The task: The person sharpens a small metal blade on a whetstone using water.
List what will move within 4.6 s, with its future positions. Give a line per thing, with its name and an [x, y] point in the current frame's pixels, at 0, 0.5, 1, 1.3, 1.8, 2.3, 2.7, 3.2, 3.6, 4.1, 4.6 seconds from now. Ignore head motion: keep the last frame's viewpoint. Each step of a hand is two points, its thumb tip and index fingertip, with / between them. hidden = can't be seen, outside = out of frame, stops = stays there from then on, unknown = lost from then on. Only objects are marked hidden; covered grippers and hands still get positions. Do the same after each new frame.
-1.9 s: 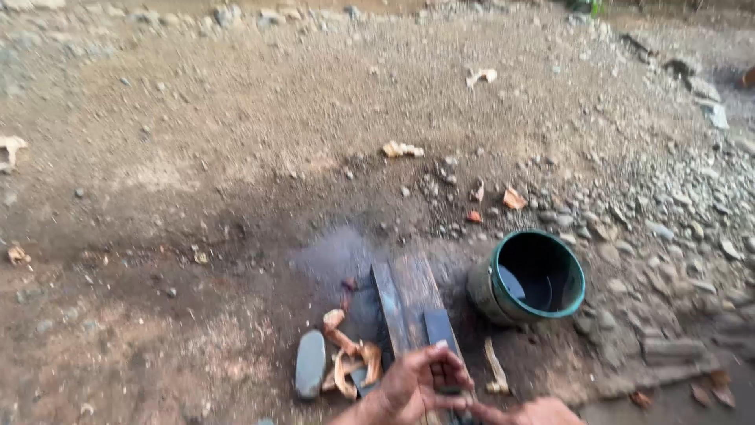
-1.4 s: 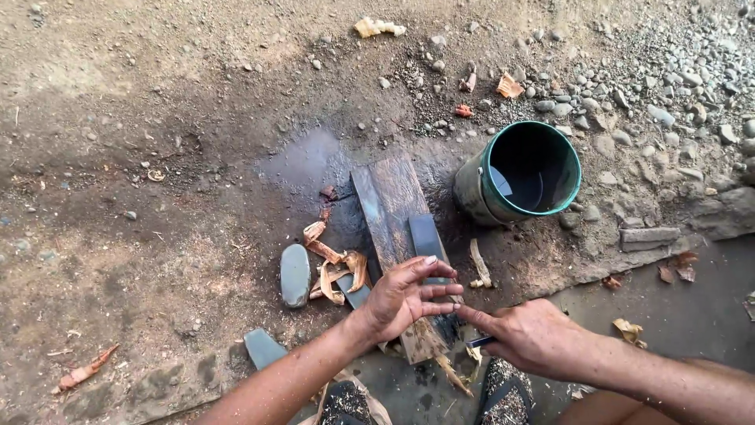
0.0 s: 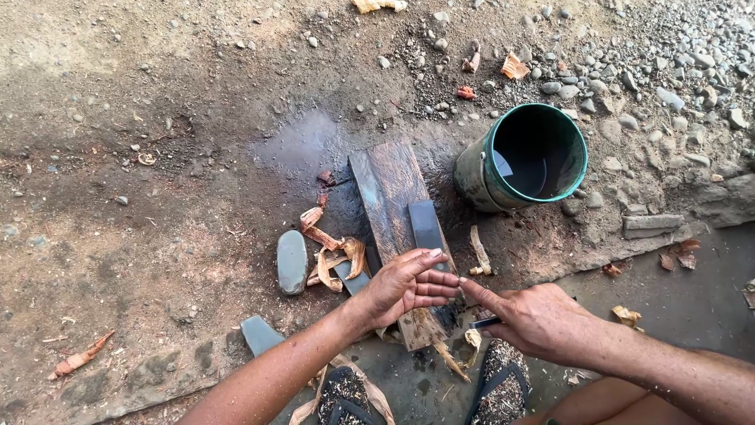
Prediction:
small metal blade: [481, 323] [484, 324] [483, 325] [483, 325] [498, 273] [530, 208] [553, 163] [455, 207] [438, 223] [432, 229] [432, 237]
left hand: [431, 253]/[444, 260] [430, 253]/[447, 263] [432, 255]/[439, 266] [431, 254]/[440, 267] [438, 277]/[432, 259] [419, 262]/[413, 246] [423, 240]/[417, 233] [429, 224]/[429, 219] [414, 214]/[415, 209] [419, 242]/[413, 242] [425, 234]/[428, 232]
right hand: [491, 337]/[463, 275] [490, 338]/[463, 279] [491, 338]/[463, 281] [490, 339]/[459, 282] [511, 288]/[503, 271] [495, 149]/[496, 160] [520, 106]/[526, 123] [454, 214]/[450, 210] [445, 238]/[445, 219] [438, 240]/[436, 226] [441, 246]/[432, 235]

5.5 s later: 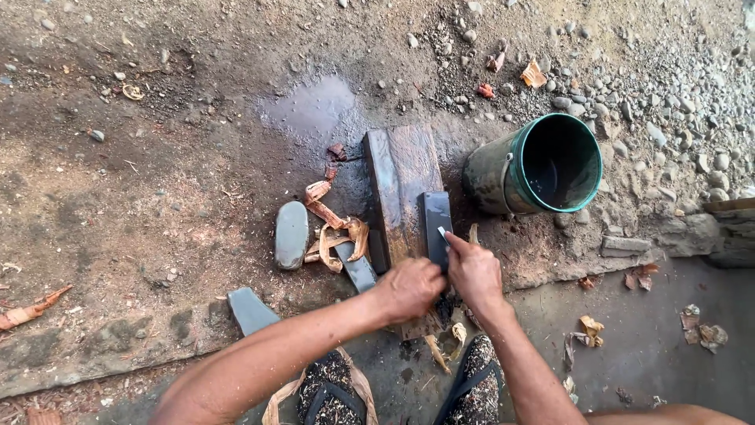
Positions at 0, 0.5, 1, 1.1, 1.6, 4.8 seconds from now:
small metal blade: [444, 234] [443, 256] [445, 257] [445, 219] [443, 201] hidden
left hand: [426, 287]/[432, 281] [426, 302]/[442, 278] [421, 300]/[437, 278] [422, 301]/[438, 278] [421, 302]/[437, 278] [370, 258]/[375, 245]
right hand: [449, 245]/[447, 232] [450, 266]/[447, 257] [449, 259]/[446, 254] [447, 235]/[445, 231] [445, 216]/[445, 212] [400, 215]/[405, 216]

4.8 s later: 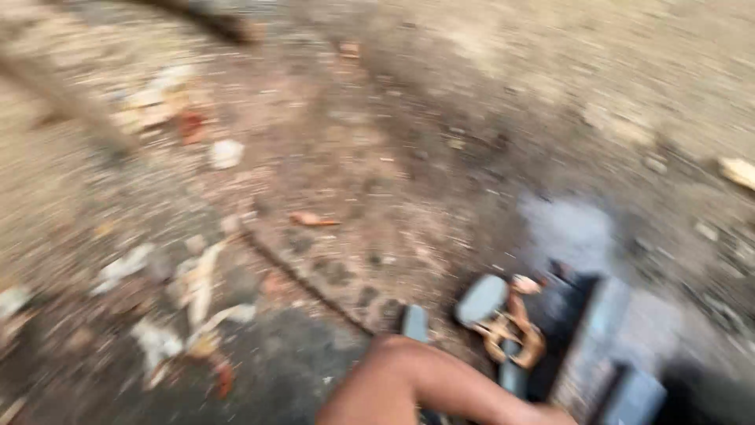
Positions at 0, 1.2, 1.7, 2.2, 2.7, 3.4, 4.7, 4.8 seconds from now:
small metal blade: hidden outside [662, 422] outside outside outside outside outside
left hand: [547, 403]/[559, 396] outside outside outside outside outside outside outside
right hand: [595, 390]/[597, 394] outside outside [661, 413]/[656, 418] outside outside outside outside

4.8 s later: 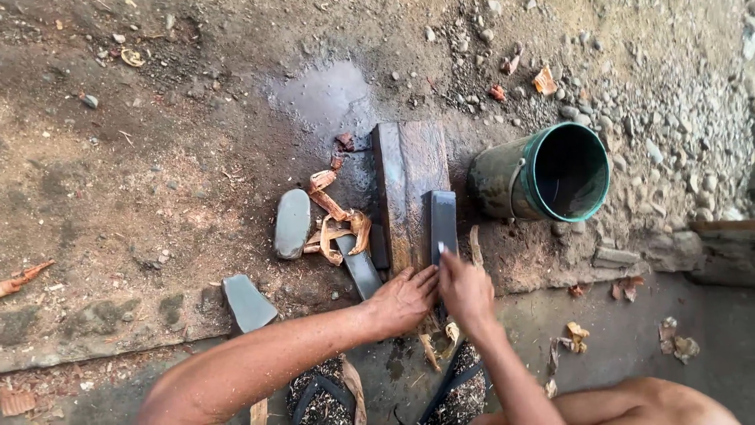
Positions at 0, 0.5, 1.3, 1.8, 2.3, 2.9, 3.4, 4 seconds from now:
small metal blade: [442, 248] [438, 210] [437, 215] [443, 197] [442, 221] [444, 225] [453, 206] [449, 253]
right hand: [444, 259]/[442, 255] [440, 220]/[436, 219] [440, 225]/[438, 227] [443, 209]/[442, 206] [445, 229]/[442, 234] [446, 234]/[446, 240] [455, 221]/[453, 218] [454, 267]/[452, 255]

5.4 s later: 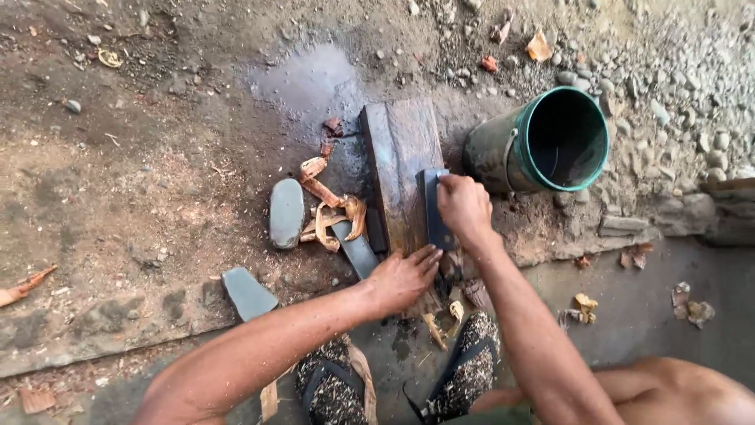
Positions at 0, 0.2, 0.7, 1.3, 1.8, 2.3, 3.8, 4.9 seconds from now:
small metal blade: hidden [436, 241] [437, 205] [434, 223] [432, 237] [437, 217] [426, 229] [440, 209]
left hand: [415, 286]/[435, 258] [413, 288]/[432, 261] [413, 288]/[431, 263] [418, 290]/[434, 263] [413, 290]/[431, 266] [416, 290]/[432, 263] [425, 231]/[428, 231] [419, 283]/[428, 266]
right hand: [441, 188]/[441, 183] [440, 249]/[438, 243] [439, 219]/[437, 213] [438, 195]/[435, 206] [433, 237]/[435, 238] [441, 230]/[439, 228] [430, 240]/[417, 236] [444, 222]/[446, 210]

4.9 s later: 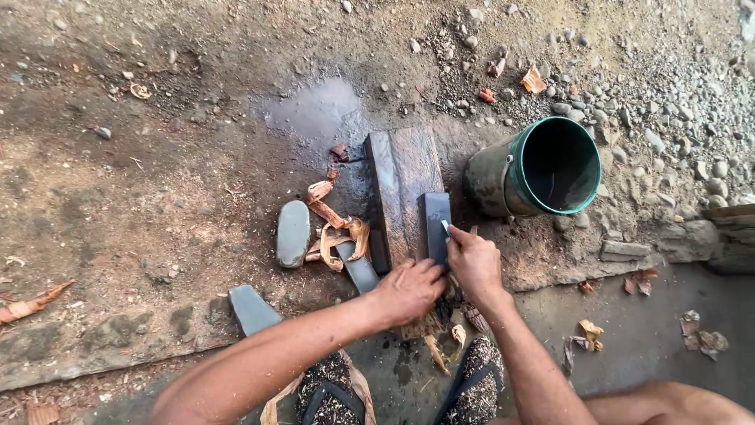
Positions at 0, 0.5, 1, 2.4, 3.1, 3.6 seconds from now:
small metal blade: [446, 227] [446, 249] [445, 209] [443, 254] [446, 218] [440, 250]
left hand: [426, 299]/[435, 282] [423, 296]/[437, 270] [421, 296]/[435, 271] [420, 291]/[433, 267] [417, 296]/[433, 271] [417, 295]/[432, 274]
right hand: [450, 239]/[451, 227] [450, 261]/[448, 258] [449, 214]/[447, 216] [444, 266]/[446, 259] [447, 224]/[448, 230] [444, 251]/[444, 249]

